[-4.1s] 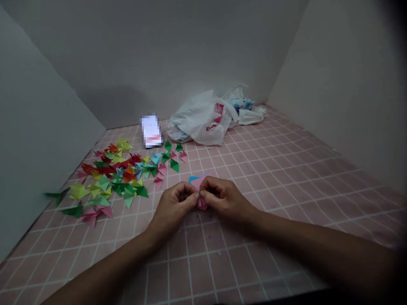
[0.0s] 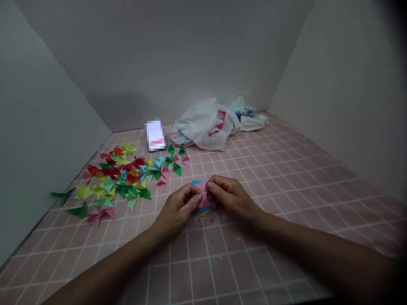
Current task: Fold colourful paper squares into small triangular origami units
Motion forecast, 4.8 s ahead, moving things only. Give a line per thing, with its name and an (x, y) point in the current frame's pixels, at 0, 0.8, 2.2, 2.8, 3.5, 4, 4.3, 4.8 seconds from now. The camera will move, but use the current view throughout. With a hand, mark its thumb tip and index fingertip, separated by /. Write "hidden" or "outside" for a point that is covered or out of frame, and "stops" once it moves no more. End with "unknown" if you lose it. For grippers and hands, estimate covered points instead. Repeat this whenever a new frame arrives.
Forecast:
pink folded origami paper: (204, 197) (198, 198) (198, 203) (203, 199) (200, 198) (202, 196) stops
left hand: (203, 196)/(202, 201) (197, 189)/(198, 194) (203, 194)/(198, 201) (204, 197)/(202, 197) (201, 195)/(199, 194) (201, 197)/(199, 196) (199, 196)/(197, 196) (197, 196)/(198, 195)
right hand: (205, 185)/(210, 198) (204, 197)/(204, 198) (202, 200)/(202, 206) (202, 198)/(207, 203) (202, 193)/(203, 192) (203, 195)/(203, 193) (205, 195)/(203, 196) (202, 196)/(198, 199)

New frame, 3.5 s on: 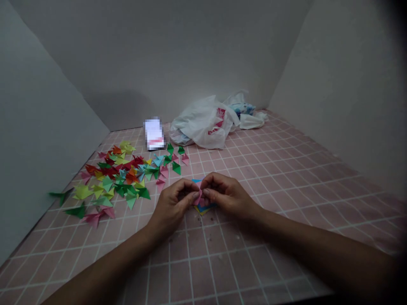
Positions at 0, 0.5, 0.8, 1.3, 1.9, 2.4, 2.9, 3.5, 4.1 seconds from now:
left hand: (200, 193)/(199, 193) (200, 196)/(198, 195) (198, 195)/(196, 195) (196, 195)/(198, 194) (196, 194)/(196, 197) (198, 199)/(200, 202) (202, 191)/(195, 195) (204, 194)/(198, 198) (204, 194)/(198, 198)
right hand: (202, 192)/(202, 191) (202, 194)/(202, 192) (204, 194)/(202, 195) (202, 195)/(197, 198) (206, 186)/(204, 191) (203, 195)/(206, 202) (203, 192)/(202, 195) stops

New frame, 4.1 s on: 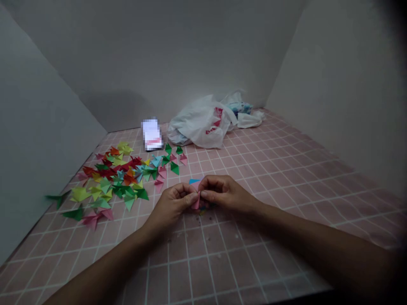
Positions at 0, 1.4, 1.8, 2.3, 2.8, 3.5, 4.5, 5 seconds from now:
left hand: (202, 193)/(196, 198) (201, 193)/(196, 206) (203, 196)/(195, 204) (201, 196)/(198, 207) (199, 197)/(199, 207) (196, 192)/(195, 204) (197, 190)/(197, 198) (198, 190)/(196, 197)
right hand: (198, 195)/(200, 196) (200, 189)/(209, 201) (202, 187)/(209, 198) (200, 193)/(209, 205) (200, 194)/(208, 205) (197, 199)/(205, 210) (200, 192)/(202, 203) (198, 192)/(203, 198)

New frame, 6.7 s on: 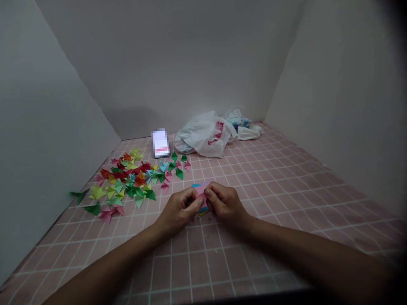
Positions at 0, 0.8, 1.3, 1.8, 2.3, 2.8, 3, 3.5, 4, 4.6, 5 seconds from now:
pink folded origami paper: (202, 196) (198, 193) (198, 191) (198, 191) (197, 193) (198, 193) (199, 193) (197, 193) (198, 195) (191, 188) (195, 191)
left hand: (205, 199)/(199, 208) (200, 192)/(197, 202) (199, 191)/(196, 192) (198, 192)/(194, 192) (201, 194)/(197, 193) (200, 195)/(196, 196) (200, 196)/(196, 196) (198, 195)/(196, 197) (197, 197)/(196, 199) (191, 187)/(188, 188) (194, 189)/(192, 188)
right hand: (205, 190)/(211, 205) (198, 197)/(203, 203) (201, 191)/(203, 197) (203, 194)/(202, 194) (201, 197)/(198, 196) (200, 197)/(198, 195) (198, 198)/(198, 196) (200, 199)/(198, 203) (200, 198)/(201, 204) (202, 201)/(186, 189) (204, 198)/(189, 184)

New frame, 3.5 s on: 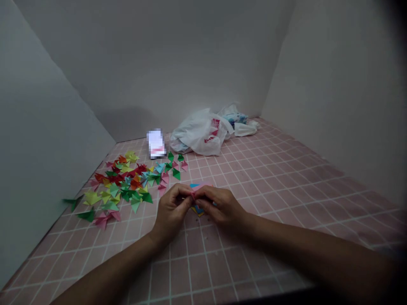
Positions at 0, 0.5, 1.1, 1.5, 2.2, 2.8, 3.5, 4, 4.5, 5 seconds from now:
left hand: (194, 196)/(192, 199) (194, 198)/(193, 200) (187, 188)/(185, 189) (191, 190)/(188, 189) (193, 196)/(194, 198) (191, 197)/(195, 199) (193, 198)/(195, 201) (191, 196)/(192, 198) (191, 196)/(194, 200) (190, 193)/(191, 195)
right hand: (197, 200)/(195, 205) (197, 199)/(198, 205) (199, 202)/(182, 191) (201, 199)/(184, 185) (198, 194)/(195, 198) (199, 196)/(197, 201) (201, 196)/(201, 202) (203, 189)/(204, 193) (198, 193)/(200, 194) (204, 193)/(208, 188)

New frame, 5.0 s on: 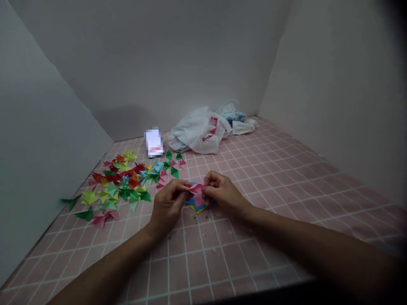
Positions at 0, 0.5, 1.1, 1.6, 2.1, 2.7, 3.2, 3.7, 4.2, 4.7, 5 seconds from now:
pink folded origami paper: (196, 191) (195, 192) (194, 195) (197, 200) (197, 203) (198, 203) (197, 204) (197, 206) (198, 203) (191, 191) (194, 191)
left hand: (188, 191)/(189, 193) (194, 192)/(188, 185) (196, 194)/(192, 191) (198, 197)/(193, 189) (200, 200)/(194, 192) (196, 194)/(194, 194) (196, 195)/(193, 196) (193, 195)/(194, 193) (191, 193)/(190, 197) (188, 188)/(183, 194) (191, 192)/(185, 198)
right hand: (201, 190)/(206, 186) (199, 197)/(202, 194) (196, 199)/(199, 199) (194, 194)/(196, 195) (194, 197)/(196, 201) (195, 196)/(197, 201) (196, 196)/(199, 201) (196, 199)/(198, 204) (197, 193)/(197, 198) (193, 195)/(197, 196) (196, 191)/(197, 184)

